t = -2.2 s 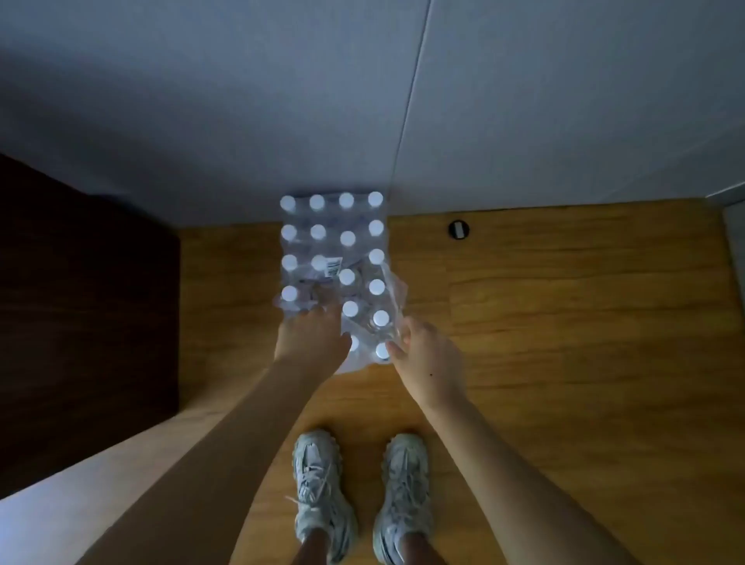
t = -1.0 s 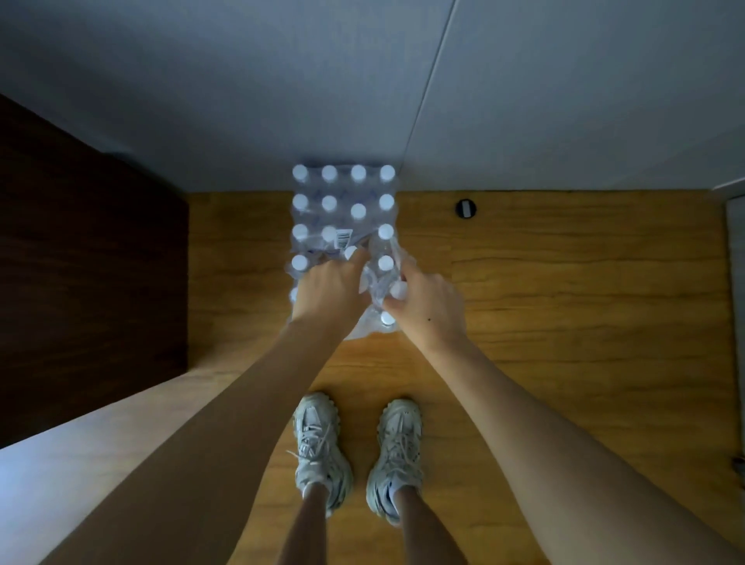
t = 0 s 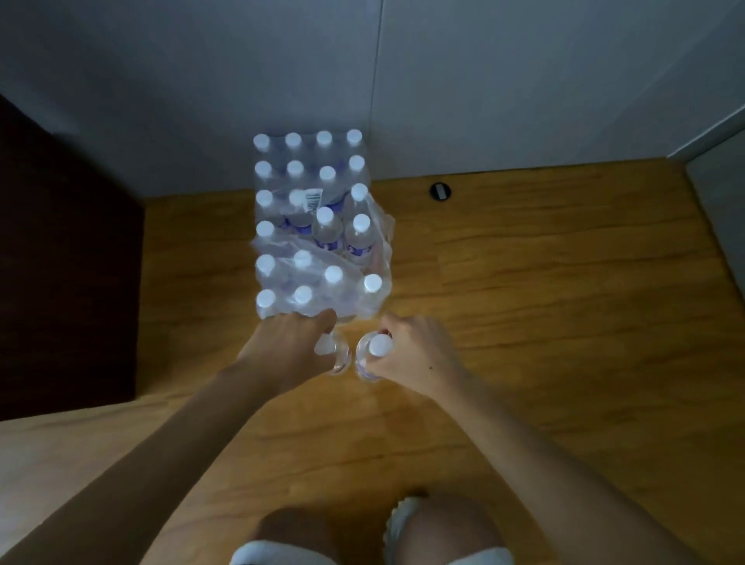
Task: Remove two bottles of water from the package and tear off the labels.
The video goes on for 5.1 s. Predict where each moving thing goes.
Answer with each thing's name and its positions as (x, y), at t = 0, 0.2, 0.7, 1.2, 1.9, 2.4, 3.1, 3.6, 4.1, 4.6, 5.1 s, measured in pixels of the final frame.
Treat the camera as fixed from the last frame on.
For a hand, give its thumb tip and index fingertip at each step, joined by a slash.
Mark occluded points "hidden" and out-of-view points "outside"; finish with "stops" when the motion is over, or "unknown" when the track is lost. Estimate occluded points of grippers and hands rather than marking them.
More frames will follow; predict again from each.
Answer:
clear water bottle with white cap: (333, 352) (338, 353) (332, 361) (320, 376) (326, 386) (326, 383) (333, 377) (319, 391) (324, 394) (317, 386) (313, 394)
clear water bottle with white cap: (374, 354) (371, 354) (358, 364) (340, 404) stops
blue bottle label: hidden (342, 363) (334, 371) (324, 381) (326, 375) (325, 364) (331, 363) (314, 382) (316, 375) (312, 378) (313, 383)
blue bottle label: hidden (368, 362) (358, 361) (351, 375) stops
left hand: (333, 349)/(324, 329) (335, 351)/(328, 343) (342, 364)/(331, 341) (331, 379)/(321, 346) (309, 376)/(308, 342) (336, 400)/(330, 365) (330, 401)/(317, 356) (319, 388)/(308, 352) (321, 390)/(315, 348) (328, 392)/(301, 345) (332, 400)/(299, 358)
right hand: (363, 355)/(383, 340) (365, 350)/(381, 340) (354, 344)/(366, 336) (349, 380)/(357, 346) (314, 392)/(323, 353) (319, 390)/(326, 352) (318, 392)/(334, 340) (310, 413)/(332, 344) (322, 405)/(317, 364) (329, 372)/(331, 362) (339, 362)/(337, 367)

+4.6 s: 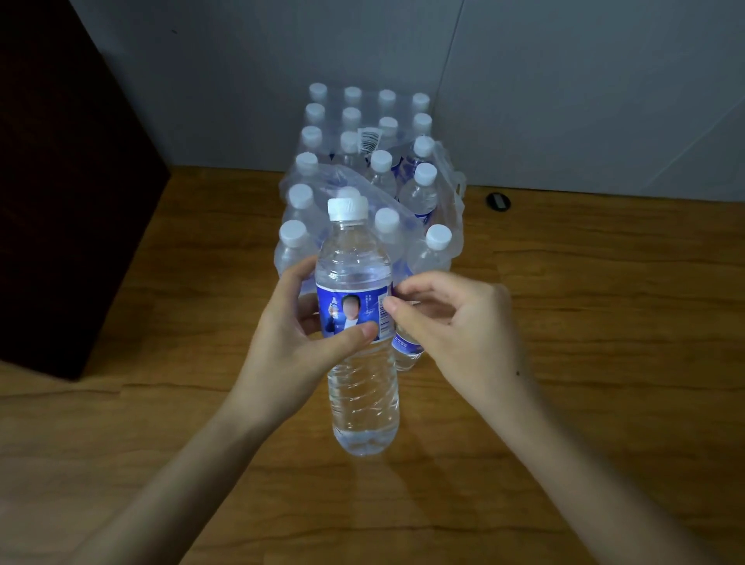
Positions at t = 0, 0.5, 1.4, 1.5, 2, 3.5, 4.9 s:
blue bottle label: (354, 312) (356, 319) (355, 318) (352, 318) (348, 310) (355, 312) (318, 321)
left hand: (379, 336)/(343, 259) (387, 344)/(343, 257) (383, 340)/(334, 258) (386, 337)/(332, 256) (373, 329)/(325, 253) (360, 308)/(341, 299) (393, 336)/(352, 243)
right hand: (386, 300)/(388, 290) (398, 300)/(394, 307) (386, 309)/(387, 300) (386, 306)/(389, 312) (397, 304)/(391, 310) (348, 365)/(376, 305) (346, 368)/(379, 302)

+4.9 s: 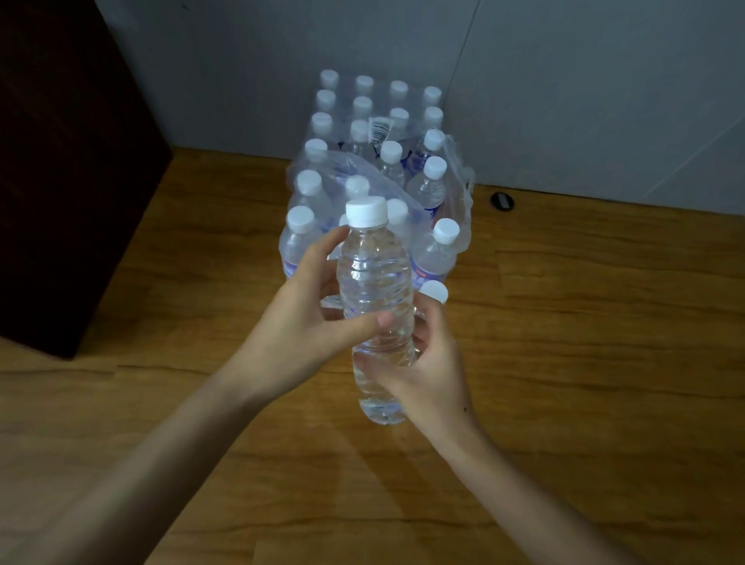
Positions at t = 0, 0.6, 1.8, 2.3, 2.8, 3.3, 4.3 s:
clear water bottle with white cap: (377, 312) (343, 309) (362, 340) stops
clear water bottle with white cap: (428, 303) (415, 324) (443, 343) (441, 350) (419, 341) (396, 328) (388, 330)
blue bottle label: (332, 304) (280, 373) stops
blue bottle label: hidden (409, 333) (444, 339) (441, 323) (418, 325) (396, 322) (389, 310)
left hand: (403, 325)/(364, 230) (364, 329)/(331, 262) (459, 378)/(428, 304) (451, 379)/(433, 306) (441, 370)/(393, 305) (419, 354)/(361, 299) (420, 358)/(368, 296)
right hand: (352, 356)/(387, 291) (408, 318)/(434, 276) (450, 248)/(459, 258) (433, 315)/(434, 272) (414, 311)/(422, 288) (430, 309)/(426, 314) (455, 306)/(466, 292)

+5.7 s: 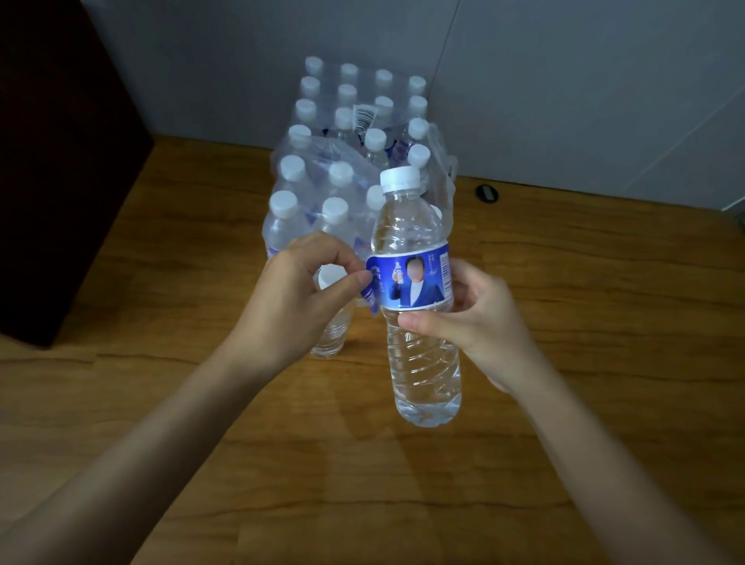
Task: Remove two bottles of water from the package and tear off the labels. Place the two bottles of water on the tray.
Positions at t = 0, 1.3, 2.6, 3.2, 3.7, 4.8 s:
clear water bottle with white cap: (332, 319) (332, 319) (333, 291) hidden hidden hidden
clear water bottle with white cap: (417, 301) (431, 305) (379, 303) hidden hidden hidden
blue bottle label: (409, 280) (296, 373) (289, 436) stops
left hand: (369, 272)/(367, 276) (283, 358)/(293, 348) (353, 311)/(338, 265) unknown
right hand: (399, 324)/(407, 272) (399, 313)/(435, 278) (355, 312)/(373, 278) unknown

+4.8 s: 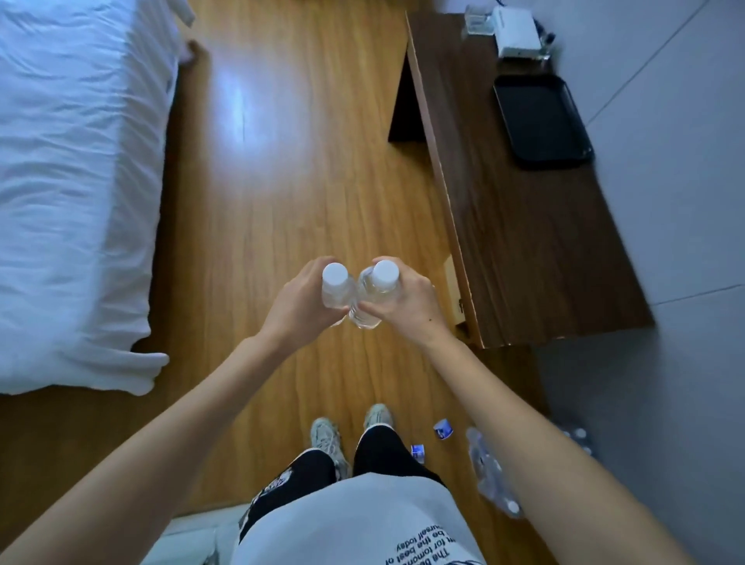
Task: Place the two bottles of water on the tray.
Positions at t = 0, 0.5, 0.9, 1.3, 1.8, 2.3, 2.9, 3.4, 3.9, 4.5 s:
clear water bottle with white cap: (338, 290) (353, 131) (333, 37) outside outside (502, 4) (503, 41) (513, 33) (551, 26) (559, 37)
clear water bottle with white cap: (376, 291) (381, 163) (363, 86) (383, 29) (466, 44) (492, 86) (486, 117) (494, 116) (546, 95) (556, 102)
left hand: (353, 306)/(342, 273) (366, 153)/(352, 123) (343, 63)/(334, 39) outside outside (493, 32)/(507, 26) (489, 70)/(512, 56) (496, 67)/(516, 47) (536, 54)/(552, 40) (545, 64)/(560, 50)
right hand: (357, 306)/(372, 268) (369, 144)/(378, 117) (346, 53)/(358, 33) outside outside (492, 31)/(519, 40) (486, 70)/(520, 83) (494, 74)/(518, 77) (542, 52)/(564, 61) (553, 63)/(574, 71)

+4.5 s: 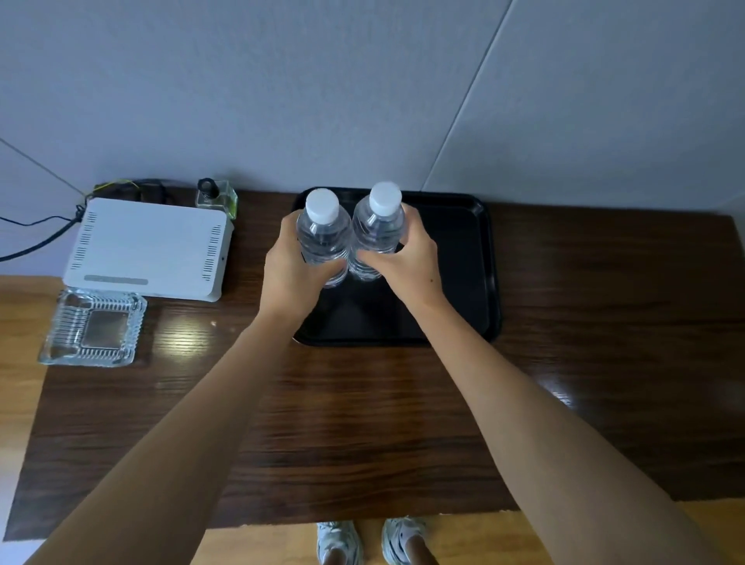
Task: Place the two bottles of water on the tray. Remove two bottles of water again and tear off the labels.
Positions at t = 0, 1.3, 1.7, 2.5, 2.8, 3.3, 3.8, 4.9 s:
clear water bottle with white cap: (325, 237) (319, 170) (319, 170) hidden hidden hidden hidden hidden
clear water bottle with white cap: (377, 231) (361, 188) (361, 188) (361, 188) hidden hidden hidden hidden
left hand: (345, 261)/(310, 214) (348, 263)/(327, 217) (384, 387)/(362, 319) outside outside outside outside outside
right hand: (355, 250)/(383, 209) (349, 252)/(378, 203) (438, 391)/(460, 322) outside outside outside outside outside

